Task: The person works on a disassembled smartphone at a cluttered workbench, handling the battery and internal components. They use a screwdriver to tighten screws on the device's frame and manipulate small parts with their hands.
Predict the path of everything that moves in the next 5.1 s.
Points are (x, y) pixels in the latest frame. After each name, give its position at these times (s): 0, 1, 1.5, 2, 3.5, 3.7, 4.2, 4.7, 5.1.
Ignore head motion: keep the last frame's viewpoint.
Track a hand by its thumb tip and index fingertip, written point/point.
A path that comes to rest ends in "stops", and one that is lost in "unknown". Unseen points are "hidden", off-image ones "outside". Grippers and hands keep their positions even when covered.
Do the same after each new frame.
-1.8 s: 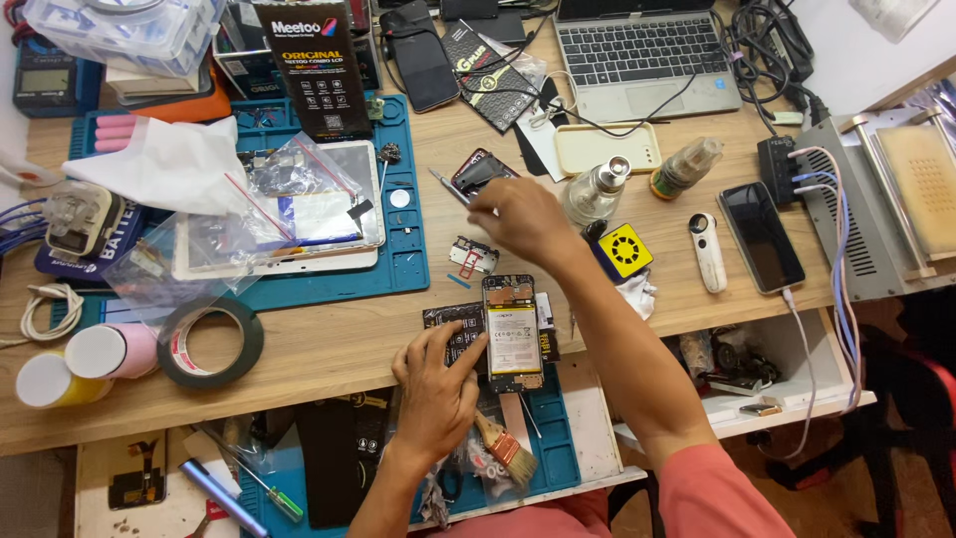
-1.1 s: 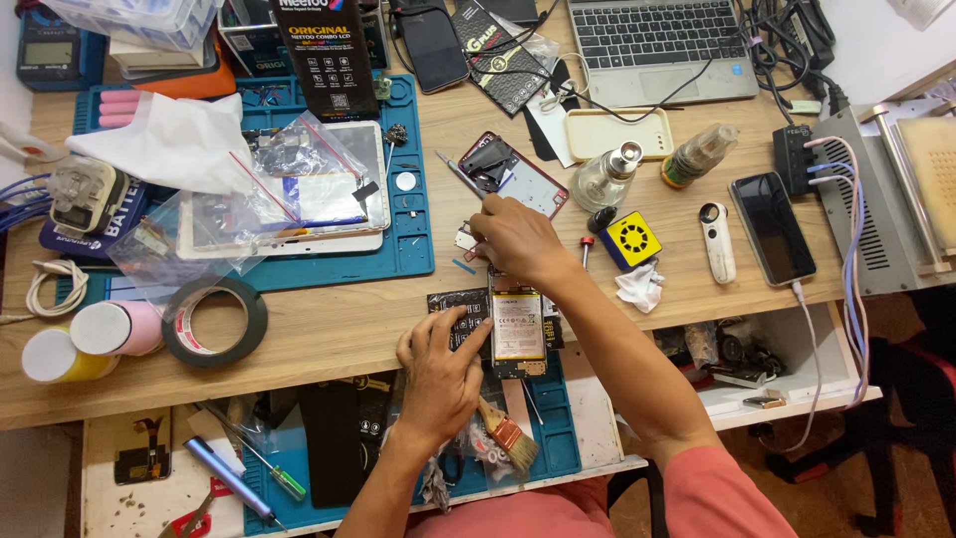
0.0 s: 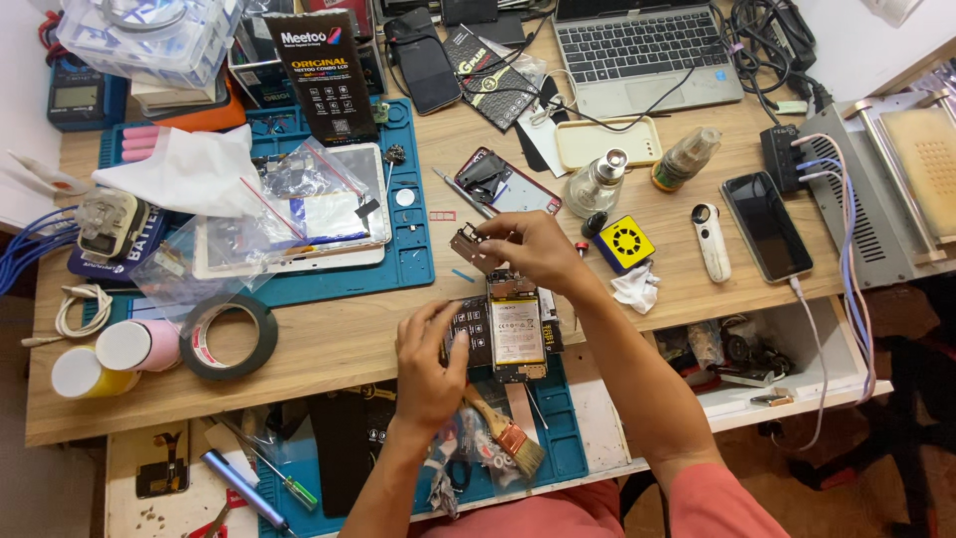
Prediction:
small metal motherboard cover plate: (476, 248) (489, 276) (490, 288) (496, 288) (516, 277) (516, 276) (515, 279) (517, 279) (523, 282)
left hand: (460, 332)/(460, 303) (458, 273)/(462, 277) (447, 278)/(465, 282) (467, 277)/(472, 273) (506, 320)/(498, 297) (506, 320)/(499, 294) (508, 322)/(498, 295) (508, 321)/(501, 295) (509, 274)/(509, 255)
right hand: (483, 243)/(475, 231) (511, 275)/(506, 261) (519, 281)/(511, 269) (510, 312)/(507, 279) (533, 292)/(529, 278) (535, 292)/(530, 277) (530, 289)/(524, 273) (537, 292)/(532, 280) (531, 347)/(541, 317)

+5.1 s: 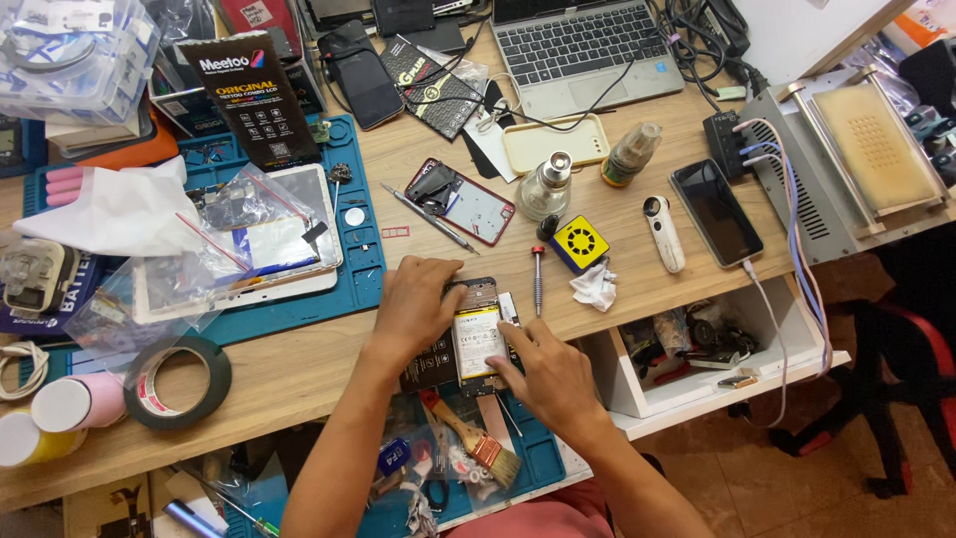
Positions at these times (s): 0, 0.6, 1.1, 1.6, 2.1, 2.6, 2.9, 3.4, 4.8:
opened smartphone with exposed battery: (480, 336) (482, 336) (468, 352) (470, 405) (480, 416) (480, 426) (483, 427) (484, 433) (457, 429)
small metal motherboard cover plate: (476, 294) (476, 292) (457, 298) (469, 351) (477, 364) (478, 375) (481, 378) (481, 385) (468, 377)
left hand: (464, 287)/(462, 267) (472, 285)/(459, 282) (445, 298)/(446, 280) (462, 357)/(468, 350) (457, 361)/(479, 361) (464, 375)/(485, 385) (465, 378)/(487, 386) (472, 385)/(489, 391) (447, 378)/(467, 383)
right hand: (492, 359)/(499, 327) (500, 375)/(511, 335) (493, 400)/(492, 363) (507, 362)/(492, 349) (501, 351)/(498, 359) (489, 360)/(487, 363) (490, 364)/(494, 369) (473, 371)/(475, 370) (474, 350)/(472, 361)

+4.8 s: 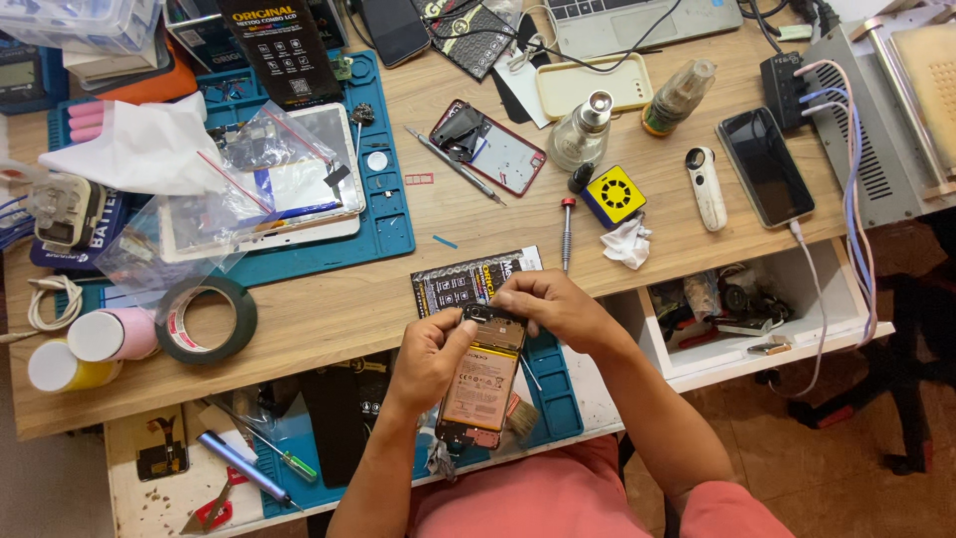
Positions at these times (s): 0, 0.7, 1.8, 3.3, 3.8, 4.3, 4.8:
opened smartphone with exposed battery: (481, 377) (480, 363) stops
small metal motherboard cover plate: (494, 326) (481, 312) (476, 305) stops
left hand: (473, 325)/(493, 331) (467, 312)/(471, 319) (462, 311)/(467, 314) (459, 304)/(463, 316) (468, 306)/(472, 312) (459, 304)/(464, 313) (483, 328)/(475, 309)
right hand: (501, 299)/(498, 311) (502, 276)/(495, 300) (500, 295)/(500, 301) (502, 295)/(482, 280) (495, 312)/(482, 279) (501, 304)/(484, 265) (501, 301)/(486, 276)

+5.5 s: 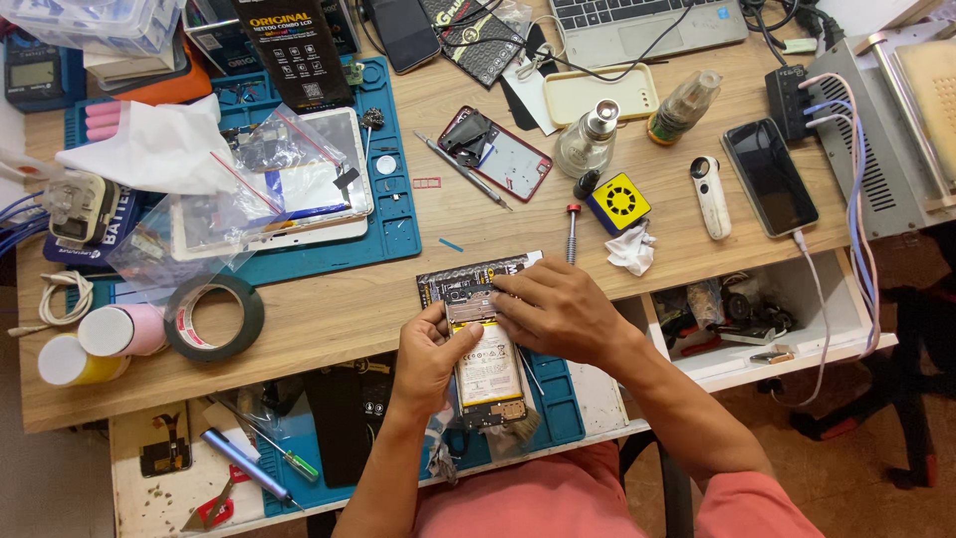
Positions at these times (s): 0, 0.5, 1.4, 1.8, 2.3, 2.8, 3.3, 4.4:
opened smartphone with exposed battery: (485, 359) (485, 357) (455, 312) (460, 299) (467, 298) (459, 293) stops
small metal motherboard cover plate: (472, 305) (473, 305) (511, 266) (523, 265) (530, 271) (476, 297) (480, 300) (466, 308)
left hand: (485, 326)/(477, 305) (486, 327)/(479, 307) (471, 289)/(462, 260) (471, 278)/(458, 245) (470, 278)/(459, 244) (483, 292)/(479, 283) (494, 310)/(486, 294) (485, 307)/(486, 320)
right hand: (493, 313)/(495, 304) (500, 314)/(501, 307) (544, 266)/(533, 259) (547, 278)/(550, 263) (554, 285)/(554, 287) (531, 306)/(522, 277) (509, 310)/(511, 275) (497, 319)/(493, 290)

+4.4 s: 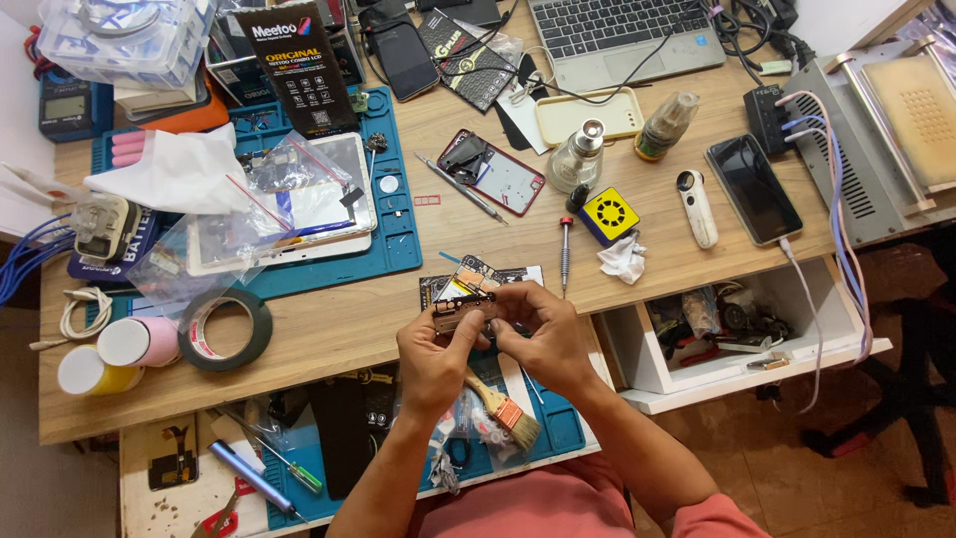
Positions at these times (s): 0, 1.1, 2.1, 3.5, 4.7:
small metal motherboard cover plate: (465, 312) (456, 312) (470, 311) (466, 337) (467, 351)
left hand: (482, 311)/(484, 323) (471, 312)/(441, 270) (489, 317)/(487, 306) (486, 347)/(477, 345) (481, 360)/(471, 355)
right hand: (495, 324)/(490, 296) (483, 338)/(476, 306) (493, 313)/(514, 300) (486, 346)/(496, 333) (478, 360)/(482, 346)

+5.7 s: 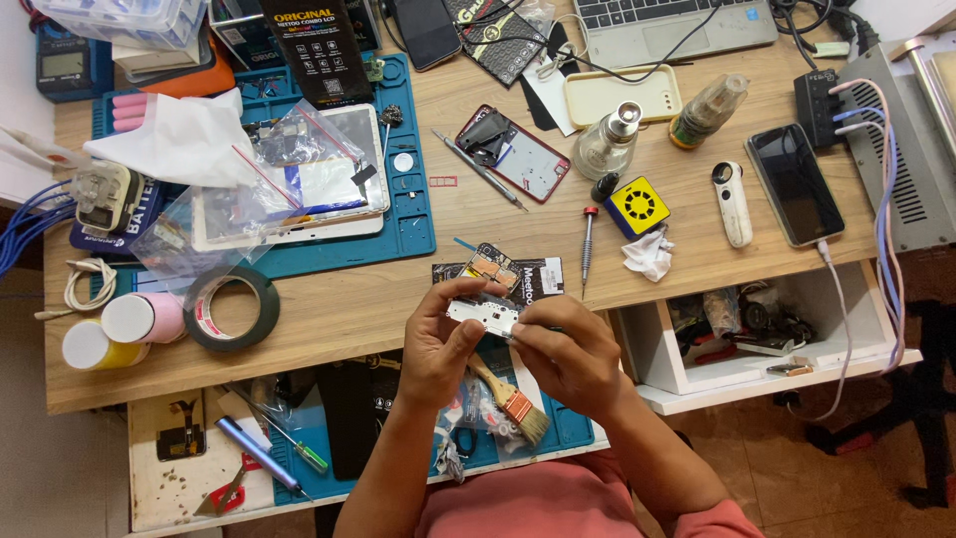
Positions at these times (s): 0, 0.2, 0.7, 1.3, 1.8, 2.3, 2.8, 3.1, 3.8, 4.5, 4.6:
small metal motherboard cover plate: (484, 315) (480, 320) (484, 288) (481, 298) (475, 316) (484, 335) (479, 337) (475, 338) (472, 329) (481, 323) (483, 322)
left hand: (477, 321)/(483, 282) (483, 323)/(479, 296) (499, 293)/(492, 281) (509, 308)/(505, 305) (510, 322)/(502, 316) (506, 336)/(500, 332) (506, 336)/(497, 336) (508, 341)/(497, 341) (493, 358)/(481, 304) (482, 315)/(477, 298) (486, 316)/(481, 299)
right hand: (512, 331)/(510, 332) (504, 339)/(504, 336) (519, 297)/(516, 295) (515, 312)/(514, 309) (518, 324)/(510, 320) (512, 326)/(511, 323) (510, 329)/(507, 336) (510, 332)/(503, 346) (509, 334)/(502, 348) (517, 333)/(514, 336) (506, 334)/(515, 338)

